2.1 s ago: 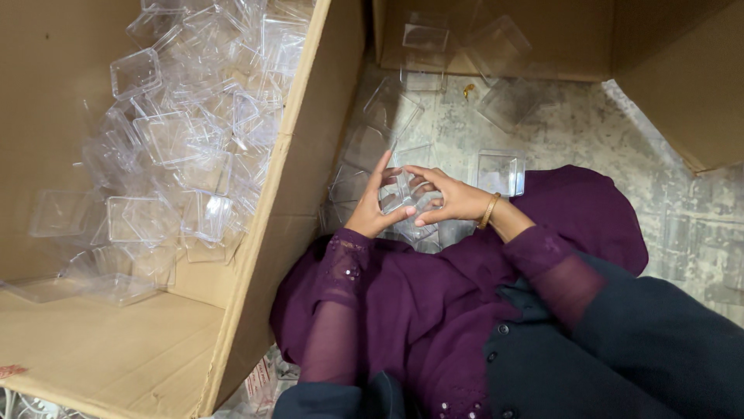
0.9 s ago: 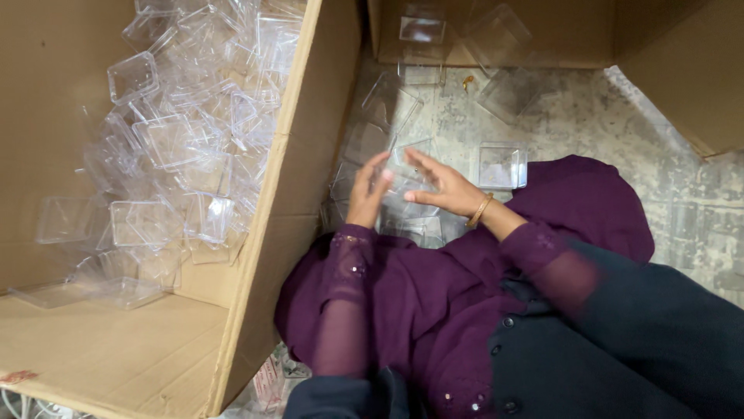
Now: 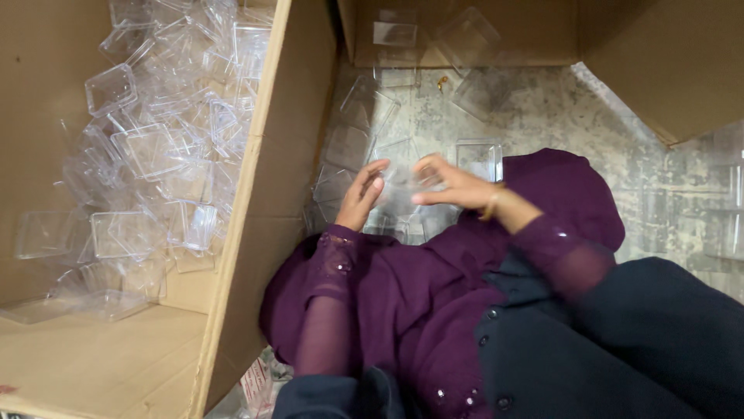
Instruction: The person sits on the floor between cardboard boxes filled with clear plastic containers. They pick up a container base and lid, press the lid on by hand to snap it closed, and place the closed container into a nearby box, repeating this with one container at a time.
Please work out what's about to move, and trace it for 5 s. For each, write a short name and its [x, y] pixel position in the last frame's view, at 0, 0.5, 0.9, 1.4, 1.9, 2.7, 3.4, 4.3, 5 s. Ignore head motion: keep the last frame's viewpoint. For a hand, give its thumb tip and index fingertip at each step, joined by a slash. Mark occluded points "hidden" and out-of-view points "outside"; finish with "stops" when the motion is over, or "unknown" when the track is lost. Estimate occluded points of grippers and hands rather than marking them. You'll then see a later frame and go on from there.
clear plastic container with lid: [407, 186] [636, 174] [642, 175] stops
clear plastic container base: hidden hidden hidden hidden [350, 161] [354, 166] [371, 185] [378, 188] [379, 190]
clear plastic container base: [479, 95] [479, 95] [479, 95] [444, 107] [426, 133] stops
left hand: [374, 180]/[378, 169] [338, 171]/[341, 165] [343, 175]/[346, 168] [355, 172]/[358, 165] [330, 167]/[338, 160] [336, 163]/[342, 157] [359, 166]/[367, 158] [361, 167]/[381, 160] [356, 171]/[377, 163]
right hand: [423, 196]/[422, 166] [604, 177]/[655, 160] [532, 115]/[566, 82] [448, 135]/[463, 103] [369, 172]/[352, 153] [347, 148]/[337, 137] [397, 201]/[390, 136] [396, 221]/[388, 149] [395, 224]/[385, 154]

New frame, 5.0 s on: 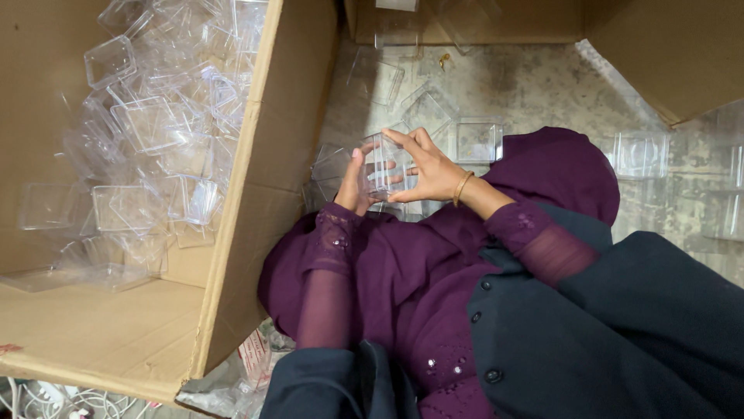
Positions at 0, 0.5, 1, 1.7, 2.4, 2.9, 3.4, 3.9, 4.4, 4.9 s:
clear plastic container base: [379, 166] [435, 128] [660, 157] [669, 152] stops
clear plastic lid: [395, 163] [445, 130] [666, 156] [674, 151] stops
clear plastic container base: [478, 142] [478, 142] [478, 142] [478, 142] [369, 173] [330, 145] [344, 149] [361, 165] [373, 168] [378, 168]
clear plastic lid: hidden hidden hidden hidden hidden [421, 184] [445, 150] [386, 153] [399, 150] [391, 163]
left hand: [356, 150]/[378, 144] [347, 143]/[360, 139] [342, 152]/[350, 149] [346, 155]/[356, 153] [347, 151]/[355, 143] [291, 148]/[315, 125] [315, 144]/[334, 129] [339, 148]/[362, 141] [351, 148]/[375, 143] [358, 149]/[377, 144]
right hand: [395, 203]/[385, 132] [442, 164]/[467, 99] [613, 158]/[700, 142] [504, 146]/[512, 126] [387, 181]/[380, 175] [418, 199]/[413, 177] [462, 149]/[465, 142] [386, 180]/[383, 144] [397, 184]/[394, 111] [391, 198]/[382, 125]

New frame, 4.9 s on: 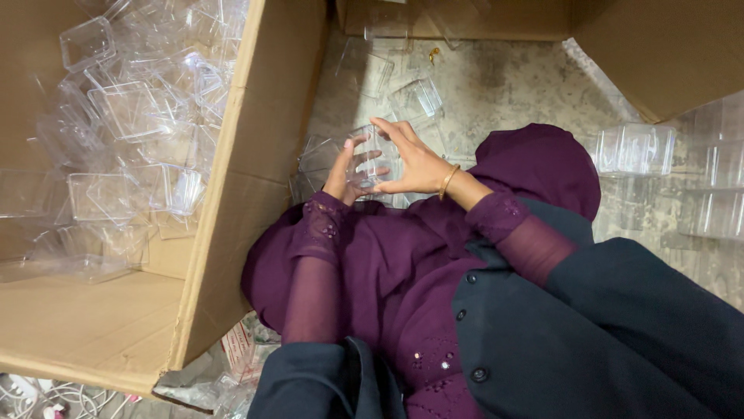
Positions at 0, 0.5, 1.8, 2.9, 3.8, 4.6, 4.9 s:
clear plastic container base: [366, 159] [367, 160] [663, 148] [675, 146] stops
clear plastic lid: [379, 155] [379, 156] [670, 145] [680, 145] stops
clear plastic container base: [416, 101] [416, 101] [416, 101] [352, 143] [371, 161] [375, 166] [405, 143]
clear plastic lid: hidden hidden hidden [417, 148] [392, 154] [389, 164] [413, 145]
left hand: [347, 141]/[367, 137] [353, 144]/[371, 139] [332, 148]/[338, 143] [330, 134]/[337, 126] [350, 138]/[376, 139] [356, 142]/[382, 144] [346, 139]/[363, 136]
right hand: [379, 191]/[372, 118] [382, 197]/[374, 124] [627, 142]/[706, 130] [396, 160]/[385, 135] [390, 181]/[397, 136] [386, 201]/[379, 127] [420, 176]/[434, 109]

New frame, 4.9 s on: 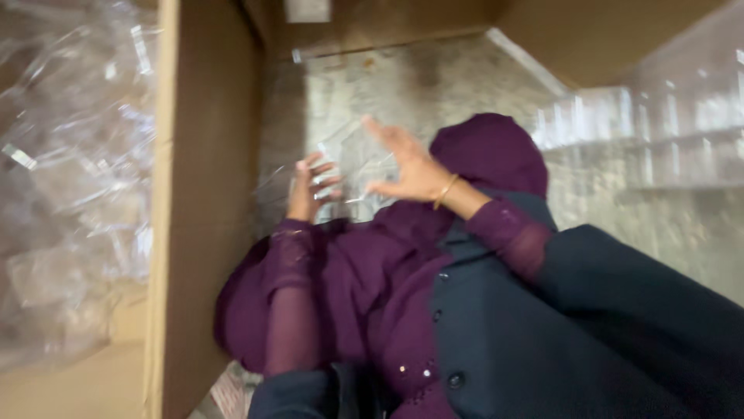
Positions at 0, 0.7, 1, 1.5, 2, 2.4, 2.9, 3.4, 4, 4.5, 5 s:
clear plastic container base: [355, 157] [409, 115] [404, 77] [382, 106] [335, 171] [339, 174] [341, 177] [356, 179] [622, 95] [613, 98] [619, 99]
clear plastic lid: [365, 156] [416, 115] [410, 76] [388, 104] [349, 167] [351, 169] [353, 173] [366, 177] [629, 93] stops
left hand: [300, 161]/[318, 155] [315, 167]/[318, 162] [320, 169]/[323, 163] [317, 164]/[319, 158] [290, 161]/[311, 146] [316, 161]/[338, 151] [318, 162]/[339, 153] [319, 168]/[345, 162] [294, 165]/[305, 160] stops
right hand: [379, 184]/[378, 118] [399, 147]/[406, 82] [408, 115]/[395, 65] [384, 136]/[377, 93] [357, 210]/[335, 139] [360, 203]/[336, 136] [362, 207]/[336, 141] [366, 204]/[352, 135] [590, 103]/[656, 71] [583, 106]/[645, 76] [592, 100]/[657, 66]

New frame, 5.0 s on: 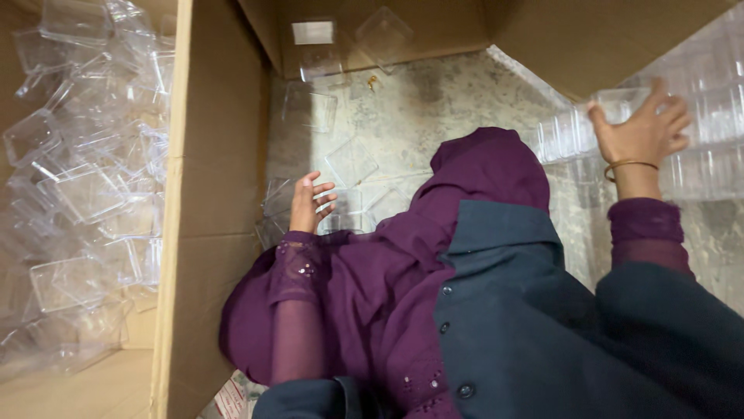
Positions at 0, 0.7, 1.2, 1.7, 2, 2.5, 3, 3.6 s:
clear plastic container base: [622, 111] [625, 132] [625, 132] [625, 132] [625, 132] hidden hidden hidden
clear plastic lid: [627, 108] [630, 132] [630, 132] [630, 132] [630, 132] hidden hidden hidden
clear plastic container base: [317, 51] [317, 51] [375, 79] [401, 85] stops
clear plastic lid: [384, 37] [389, 33] [386, 52] [376, 44] stops
large open cardboard box: [401, 26] [401, 26] [401, 26] [401, 26] outside outside outside outside
left hand: [307, 178]/[317, 172] [334, 191]/[335, 181] [339, 192]/[337, 180] [301, 165]/[281, 147] [266, 101]/[228, 92] [260, 16]/outside outside outside
right hand: [595, 112]/[660, 78] [338, 72]/[336, 1] [356, 89]/[353, 39] [529, 43]/[598, 10] [529, 22]/[610, 3] outside [656, 68]/[669, 59] [619, 100]/[642, 80]

